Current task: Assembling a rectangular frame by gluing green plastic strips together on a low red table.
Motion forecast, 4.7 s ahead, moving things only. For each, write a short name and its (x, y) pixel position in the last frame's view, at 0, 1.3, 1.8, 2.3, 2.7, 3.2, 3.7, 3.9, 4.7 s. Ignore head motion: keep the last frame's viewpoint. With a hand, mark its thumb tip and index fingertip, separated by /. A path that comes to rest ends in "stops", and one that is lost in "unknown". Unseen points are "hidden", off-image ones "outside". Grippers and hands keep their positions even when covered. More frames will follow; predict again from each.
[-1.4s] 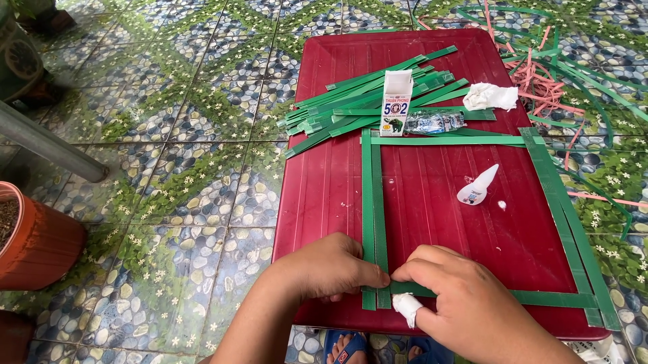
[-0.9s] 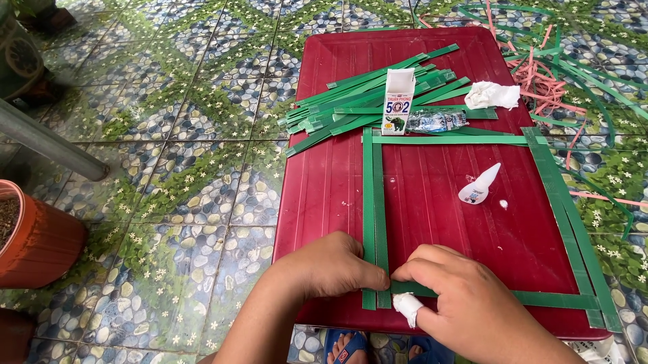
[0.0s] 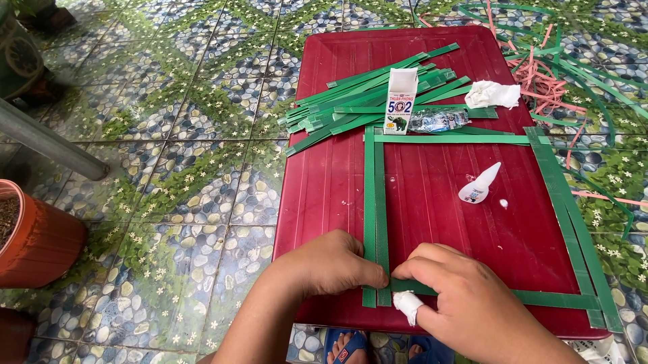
left hand: (384, 282)/(361, 282) (385, 281)/(359, 281) (384, 279)/(362, 279) (380, 282)/(359, 280) (382, 278)/(363, 280) (387, 278)/(364, 280) (386, 281)/(365, 280) (385, 277)/(369, 281) (370, 222)/(366, 249)
right hand: (409, 300)/(395, 280) (419, 300)/(399, 277) (416, 299)/(389, 274) (413, 312)/(386, 295) (417, 300)/(393, 282) (412, 299)/(399, 275) (410, 302)/(396, 276) (412, 297)/(396, 274) (416, 297)/(398, 271)

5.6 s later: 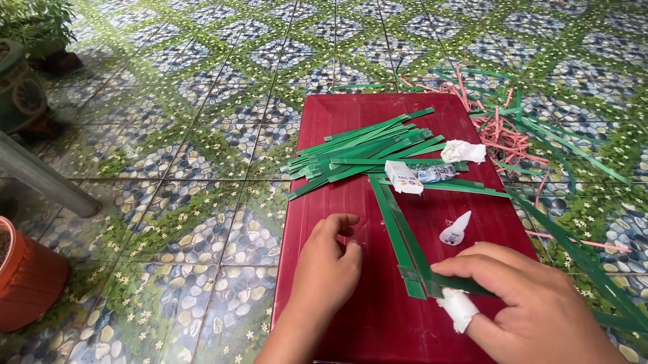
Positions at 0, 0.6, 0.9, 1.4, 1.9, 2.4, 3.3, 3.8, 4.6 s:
rectangular frame of green plastic strips: (486, 246) (495, 244) (477, 180) (484, 149) (511, 105) (518, 244) (410, 273) (416, 273) (404, 284)
left hand: (349, 244)/(359, 224) (343, 236)/(356, 216) (340, 233)/(350, 216) (344, 240)/(357, 225) (326, 228)/(333, 209) (299, 212)/(312, 202) (408, 281)/(398, 282) (406, 269)/(405, 276) (395, 286)/(396, 251)
right hand: (481, 307)/(437, 274) (473, 288)/(444, 262) (476, 162)/(469, 149) (474, 93)/(474, 88) (499, 32)/(496, 1) (539, 110)/(510, 127) (420, 285)/(408, 273) (417, 287)/(408, 276) (418, 280)/(408, 280)

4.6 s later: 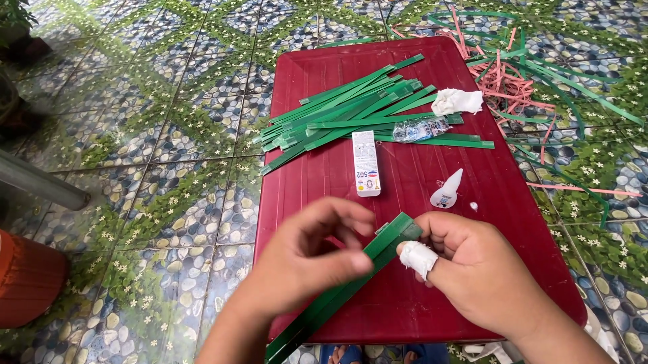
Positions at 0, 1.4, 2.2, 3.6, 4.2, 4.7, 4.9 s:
rectangular frame of green plastic strips: (385, 258) (425, 340) (420, 339) (398, 263) (400, 264) (400, 265) (397, 260)
left hand: (368, 265)/(370, 224) (339, 333)/(316, 261) (341, 296)/(310, 259) (393, 257)/(383, 261) (397, 260)/(389, 264) (396, 262)/(389, 267) (390, 257)/(386, 261)
right hand: (401, 253)/(390, 253) (443, 334)/(448, 340) (439, 334)/(444, 338) (398, 278)/(402, 281) (400, 276)/(405, 286) (401, 278)/(412, 287) (398, 273)/(396, 279)

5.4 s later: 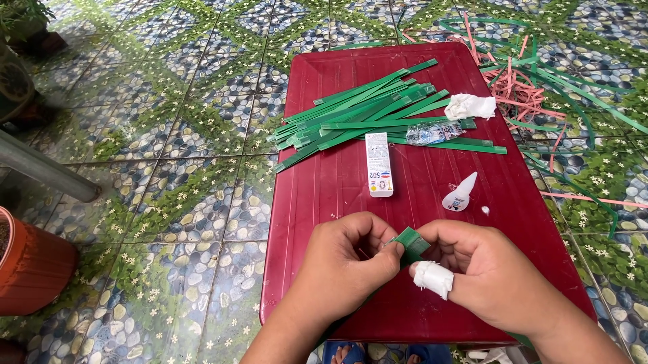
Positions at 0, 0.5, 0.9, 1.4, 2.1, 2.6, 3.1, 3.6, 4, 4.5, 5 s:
right hand: (409, 276)/(398, 257) (411, 271)/(405, 272) (412, 270)/(399, 262) (412, 271)/(399, 264) (395, 281)/(399, 239) (408, 257)/(404, 224) (419, 248)/(415, 217) (410, 256)/(404, 230) (408, 251)/(409, 219) (407, 253)/(403, 231) (410, 258)/(401, 237)

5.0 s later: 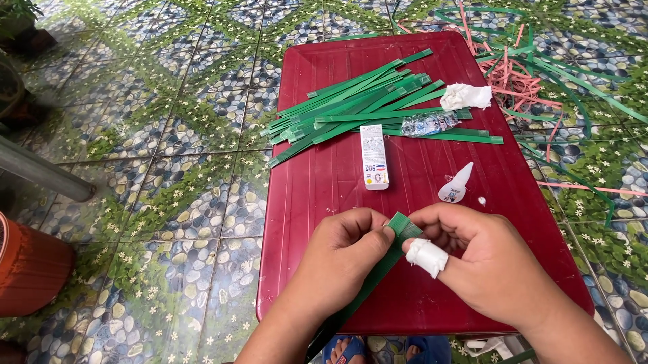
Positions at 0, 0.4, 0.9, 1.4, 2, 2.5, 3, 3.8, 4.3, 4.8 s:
rectangular frame of green plastic strips: (398, 251) (399, 252) (402, 248) (407, 246) (448, 252) (474, 221) (511, 177) (449, 193) (449, 194) (451, 199)
left hand: (390, 231)/(385, 250) (391, 229)/(398, 247) (395, 252)/(401, 242) (401, 259)/(390, 265) (394, 272)/(380, 239) (212, 162)/(252, 167) (264, 164)/(336, 170) (357, 225)/(346, 206) (362, 234)/(362, 220) (360, 234)/(360, 219)
right hand: (406, 250)/(397, 229) (398, 250)/(400, 224) (407, 232)/(400, 235) (403, 232)/(419, 240) (535, 302)/(478, 301) unknown

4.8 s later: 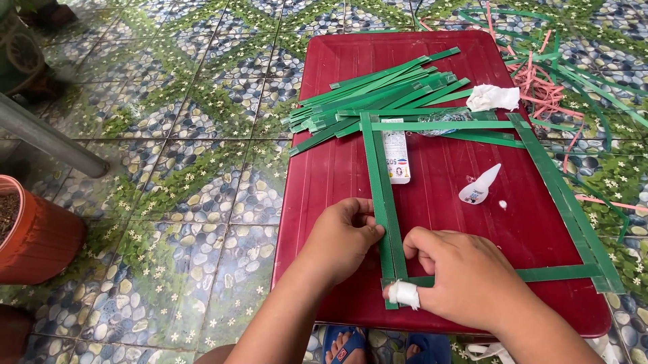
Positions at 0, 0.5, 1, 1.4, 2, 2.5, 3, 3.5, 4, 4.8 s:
right hand: (396, 287)/(416, 264) (398, 285)/(415, 266) (406, 275)/(416, 260) (408, 275)/(417, 264) (400, 276)/(413, 259) (395, 279)/(411, 260) (457, 229)/(455, 243) (456, 233)/(470, 243) (461, 219)/(468, 243) (470, 233)/(481, 249)

